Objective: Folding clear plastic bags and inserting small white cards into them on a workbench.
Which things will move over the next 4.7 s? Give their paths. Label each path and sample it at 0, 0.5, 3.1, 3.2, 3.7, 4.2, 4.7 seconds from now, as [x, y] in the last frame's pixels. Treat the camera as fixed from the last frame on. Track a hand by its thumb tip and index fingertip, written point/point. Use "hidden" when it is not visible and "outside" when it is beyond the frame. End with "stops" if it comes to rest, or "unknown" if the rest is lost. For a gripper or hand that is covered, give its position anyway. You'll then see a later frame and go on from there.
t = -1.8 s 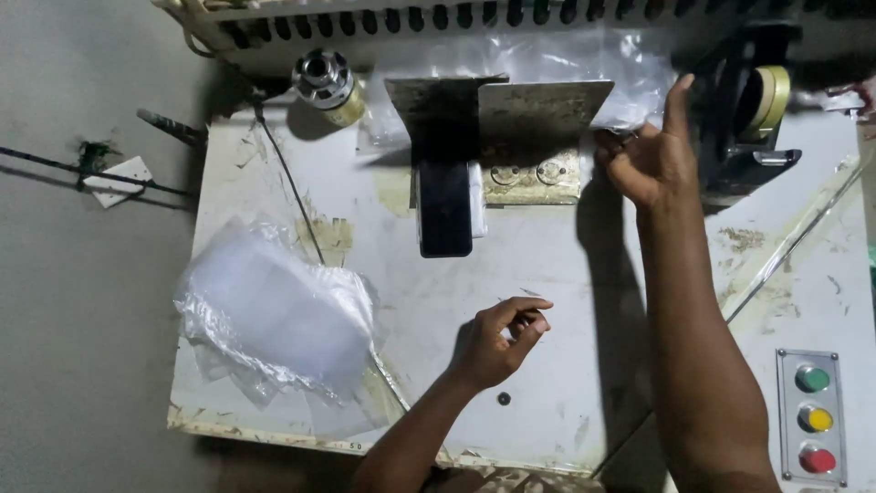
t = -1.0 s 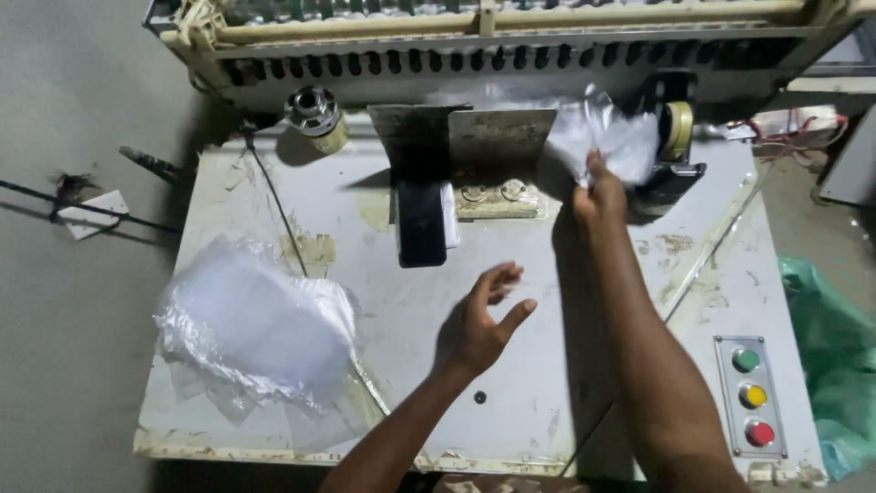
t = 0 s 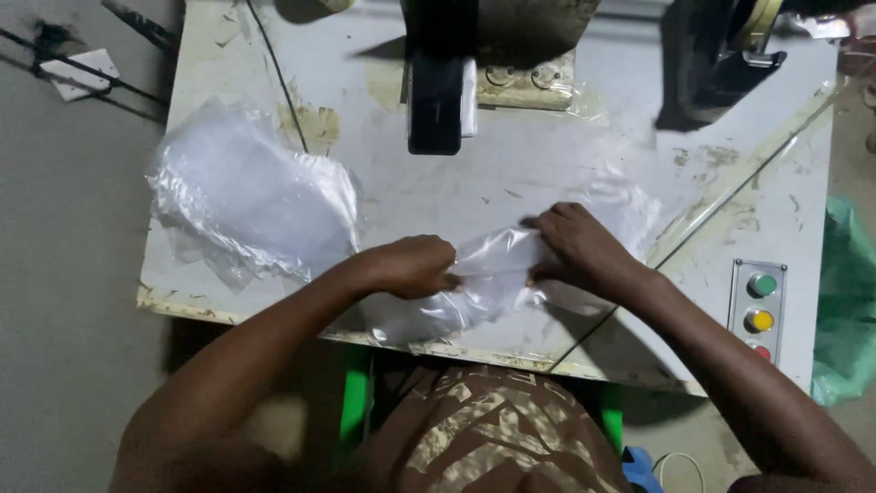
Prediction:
bundle of clear plastic bags: [458, 288] [394, 273] [521, 350] [488, 324] [503, 275] [604, 281] [541, 263]
bundle of clear plastic bags: [582, 240] [643, 262] [657, 233] stops
single clear plastic bag: hidden hidden hidden hidden hidden [257, 204] [242, 220]
left hand: [462, 287]/[434, 289] [420, 248]/[392, 242] unknown
right hand: [536, 280]/[523, 221] [643, 252]/[641, 238] [588, 343]/[528, 346] [554, 359]/[525, 330] [548, 322]/[568, 244] [604, 320]/[608, 301] [543, 274]/[541, 263]

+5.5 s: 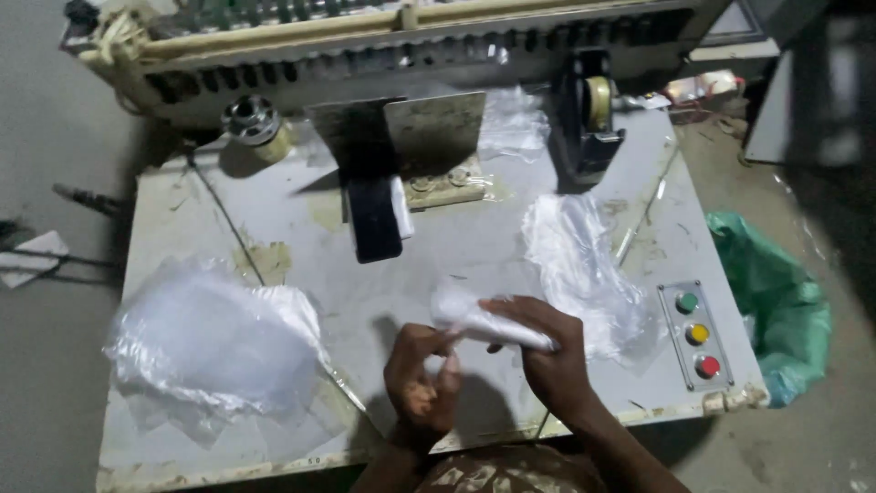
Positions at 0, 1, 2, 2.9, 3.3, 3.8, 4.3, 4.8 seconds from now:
bundle of clear plastic bags: [493, 319] [488, 336] [472, 355] [467, 330] [471, 322] [478, 315] [497, 307] [550, 363]
single clear plastic bag: [472, 312] [484, 336] [472, 356] [466, 330] [470, 322] [477, 316] [497, 307] [550, 364]
left hand: [447, 355]/[460, 334] [468, 358]/[449, 307] [473, 355]/[457, 312] [454, 348]/[469, 326] [439, 351]/[470, 319] [480, 345]/[485, 316] [476, 342]/[506, 320] [530, 353]/[547, 337]
right hand: [523, 340]/[487, 309] [514, 314]/[499, 303] [501, 355]/[492, 318] [475, 333]/[476, 323] [567, 150]/[616, 119] [602, 107]/[596, 131] [582, 190]/[579, 198] [544, 350]/[565, 346]

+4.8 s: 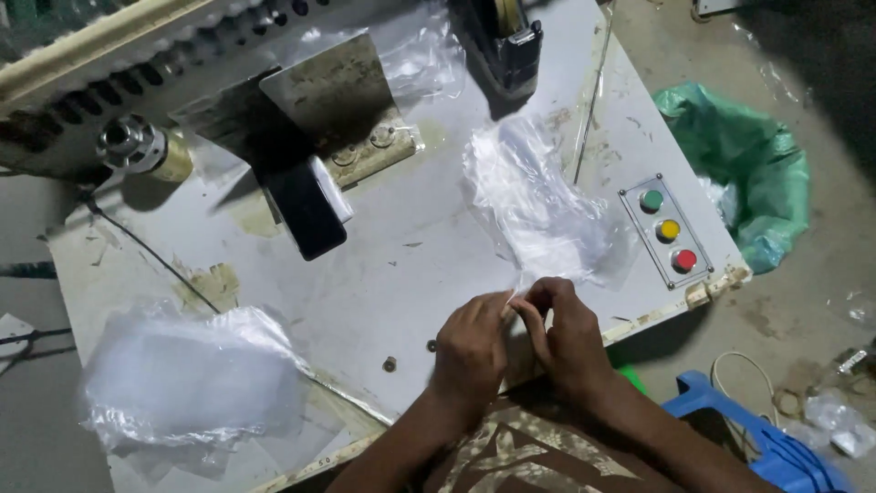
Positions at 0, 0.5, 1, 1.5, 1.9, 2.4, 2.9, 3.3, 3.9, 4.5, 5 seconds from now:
bundle of clear plastic bags: [517, 322] [573, 235] stops
bundle of clear plastic bags: [541, 205] [518, 200] [478, 152] [491, 402] [475, 426] [488, 306] [454, 304] [497, 238] [444, 316] [424, 303] [456, 307]
single clear plastic bag: [517, 322] [573, 235] stops
single clear plastic bag: hidden hidden hidden hidden hidden hidden [134, 415] [163, 409] [375, 340] [397, 322] [440, 317]
left hand: [498, 315]/[511, 293] [493, 246]/[468, 235] [503, 232]/[474, 199] [467, 451]/[471, 469] [401, 450]/[437, 429] [422, 356]/[363, 315] [281, 378]/[272, 356] [233, 392]/[251, 385] [395, 340]/[383, 293] [492, 343]/[494, 327] [462, 326]/[425, 285]
right hand: [516, 303]/[536, 292] [522, 215]/[556, 171] [518, 220]/[504, 172] [541, 394]/[538, 418] [495, 418]/[465, 415] [501, 320]/[485, 304] [461, 334]/[428, 300] [490, 265]/[494, 244] [462, 330]/[445, 317] [461, 319]/[456, 327] [476, 268]/[467, 260]

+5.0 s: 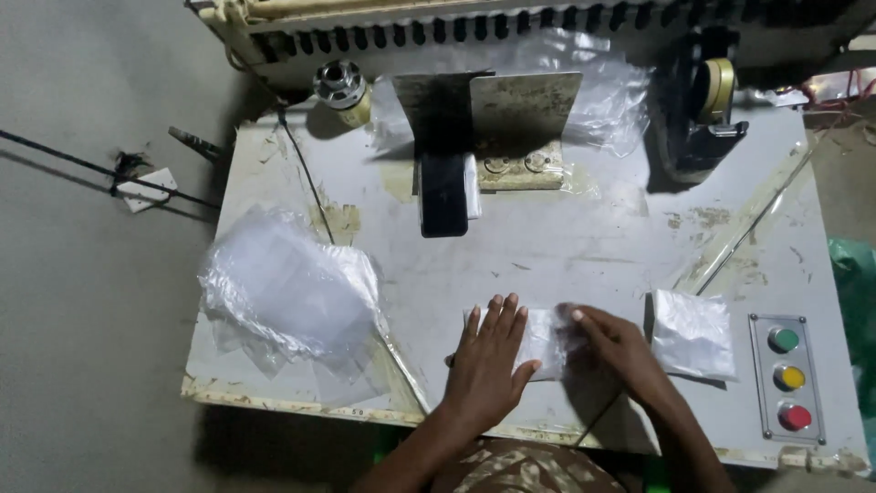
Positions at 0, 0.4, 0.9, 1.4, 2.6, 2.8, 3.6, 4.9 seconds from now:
bundle of clear plastic bags: [693, 334] [693, 334] [693, 334] [693, 334] [693, 334] [693, 334] [693, 345] outside
bundle of clear plastic bags: [534, 342] [528, 336] [537, 364] [534, 410] [550, 324] [568, 322] [711, 331] outside
single clear plastic bag: [693, 334] [693, 334] [693, 334] [693, 334] [693, 334] [693, 334] [693, 345] outside
single clear plastic bag: [534, 342] [531, 333] [540, 363] [539, 411] [560, 321] [580, 320] [743, 338] outside
left hand: [540, 362]/[524, 308] [524, 365]/[524, 315] [536, 364]/[535, 326] [531, 391]/[534, 358] [526, 355]/[558, 332] [542, 345]/[582, 329] [701, 330]/[691, 285] [588, 283]/[588, 258]
right hand: [576, 316]/[565, 306] [513, 386]/[521, 329] [557, 372]/[544, 329] [560, 391]/[547, 379] [725, 143]/[717, 171] [665, 224]/[664, 200] [693, 348]/[753, 338] outside

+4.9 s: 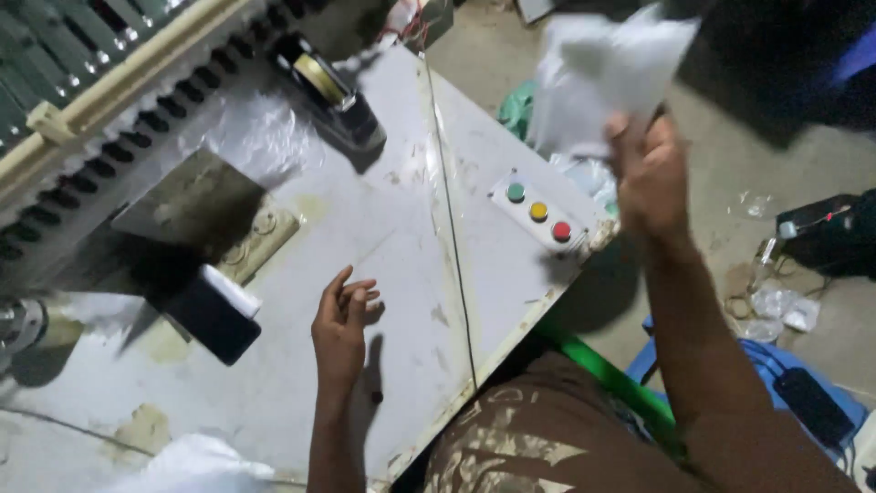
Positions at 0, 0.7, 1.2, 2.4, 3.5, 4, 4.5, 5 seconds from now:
bundle of clear plastic bags: hidden [246, 141] [246, 141] [246, 141] [246, 141] [240, 127] [292, 106] [378, 161]
bundle of clear plastic bags: hidden [246, 141] [246, 141] [246, 141] [246, 141] [239, 127] [291, 106] [378, 161]
left hand: [358, 290]/[349, 269] [358, 298]/[346, 276] [339, 298]/[326, 286] [326, 311]/[314, 289] [326, 307]/[317, 287] [323, 299]/[316, 281] [328, 302]/[321, 285] [400, 206]/[412, 202]
right hand: [605, 106]/[600, 115] [620, 154]/[620, 147] [333, 208]/[302, 190] [284, 147]/[283, 167] [297, 157]/[290, 164] [204, 92]/[265, 137] [280, 116]/[282, 108] [433, 163]/[426, 153]

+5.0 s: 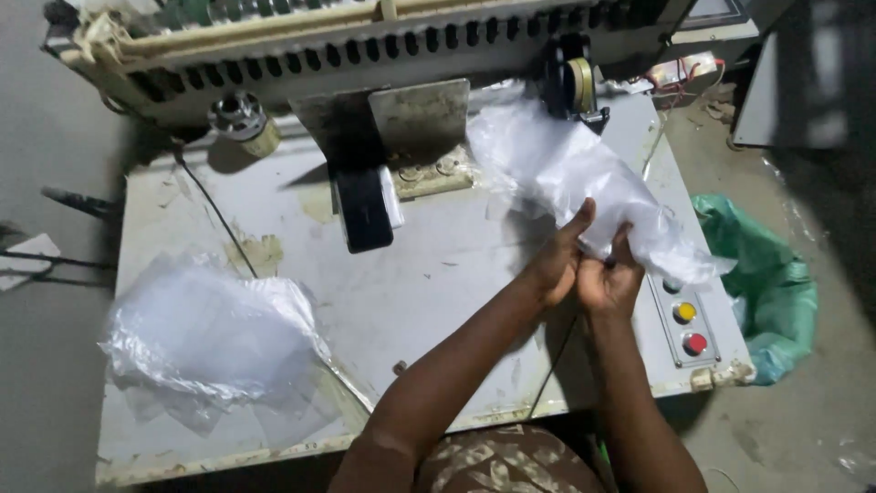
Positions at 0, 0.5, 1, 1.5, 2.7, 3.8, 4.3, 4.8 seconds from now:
bundle of clear plastic bags: [582, 185] [453, 362] [409, 388] [372, 321] [492, 270] [498, 430] [474, 331] [500, 309]
bundle of clear plastic bags: [582, 185] [492, 304] [502, 345] [586, 292] [593, 284] stops
left hand: [584, 234]/[580, 236] [443, 366]/[442, 378] [375, 387]/[386, 369] [362, 325]/[371, 331] [455, 301]/[405, 264] [464, 436]/[477, 411] [427, 340]/[422, 299] [298, 379]/[298, 383]
right hand: [629, 217]/[626, 205] [593, 312]/[511, 294] [466, 346]/[466, 342] [560, 264]/[595, 281] [481, 287]/[499, 289] [505, 416]/[481, 420] [524, 350]/[545, 361] [506, 323]/[502, 322]

